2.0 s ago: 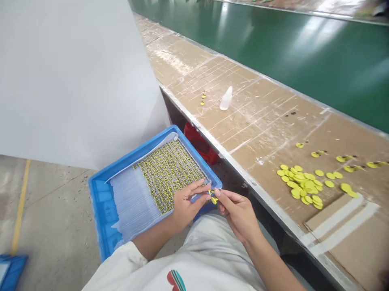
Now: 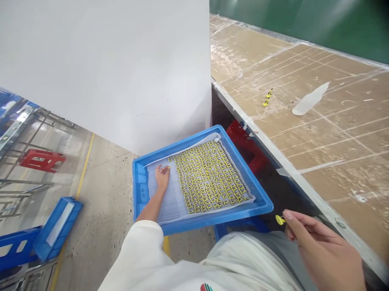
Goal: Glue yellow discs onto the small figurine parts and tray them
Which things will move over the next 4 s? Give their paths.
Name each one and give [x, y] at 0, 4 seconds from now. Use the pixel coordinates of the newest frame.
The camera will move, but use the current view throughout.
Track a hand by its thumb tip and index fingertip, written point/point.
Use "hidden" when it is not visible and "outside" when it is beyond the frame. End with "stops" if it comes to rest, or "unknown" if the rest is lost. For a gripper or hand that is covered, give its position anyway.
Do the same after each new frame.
left hand: [168, 165]/[164, 164] [204, 165]/[202, 164]
right hand: [283, 214]/[285, 216] outside

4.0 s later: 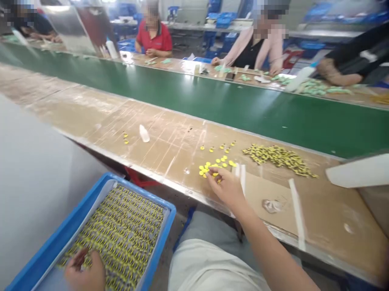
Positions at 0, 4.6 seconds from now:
figurine on yellow disc: [211, 150] [163, 218]
left hand: [102, 236]/[100, 236] [151, 244]/[140, 234]
right hand: [208, 174]/[208, 170] [165, 218]/[171, 207]

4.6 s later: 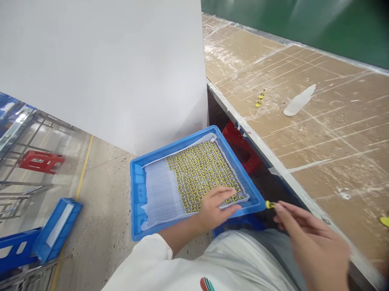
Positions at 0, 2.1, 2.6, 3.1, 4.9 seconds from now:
figurine on yellow disc: hidden outside outside outside [170, 174]
right hand: [277, 208]/[282, 204] outside outside outside unknown

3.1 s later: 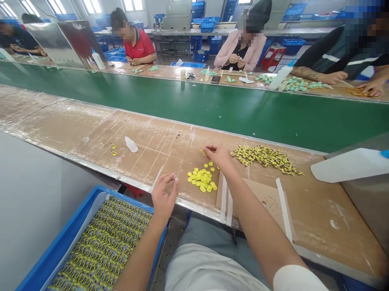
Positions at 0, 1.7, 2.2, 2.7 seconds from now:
figurine on yellow disc: [204, 151] outside outside hidden
left hand: [175, 182]/[175, 175] outside outside outside

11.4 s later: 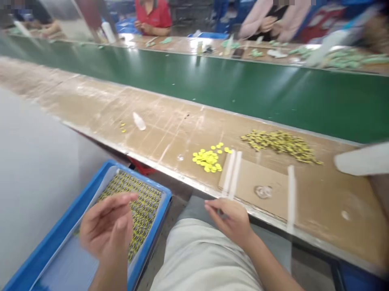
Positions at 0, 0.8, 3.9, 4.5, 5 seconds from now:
yellow disc: hidden hidden hidden [283, 243] [251, 177]
small black and yellow figurine part: hidden hidden [296, 174] [296, 174] [288, 186]
left hand: [121, 211]/[107, 197] [242, 192]/[227, 170] unknown
right hand: [214, 205]/[209, 204] [279, 158]/[278, 153] [293, 171]/[288, 170] [292, 172]/[288, 170] [296, 187]/[292, 184]

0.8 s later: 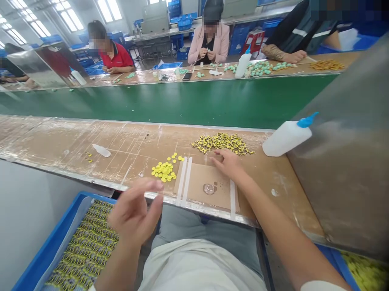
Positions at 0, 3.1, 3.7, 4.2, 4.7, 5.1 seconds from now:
yellow disc: hidden hidden [205, 229] [187, 180] [186, 176] [186, 177]
small black and yellow figurine part: hidden [227, 168] [228, 168] [214, 180] [210, 183] [210, 182]
right hand: [212, 158]/[213, 153] [224, 166]/[224, 166] [224, 167]/[225, 166] [218, 179]/[217, 177] [213, 183]/[211, 183] [215, 182]/[212, 180]

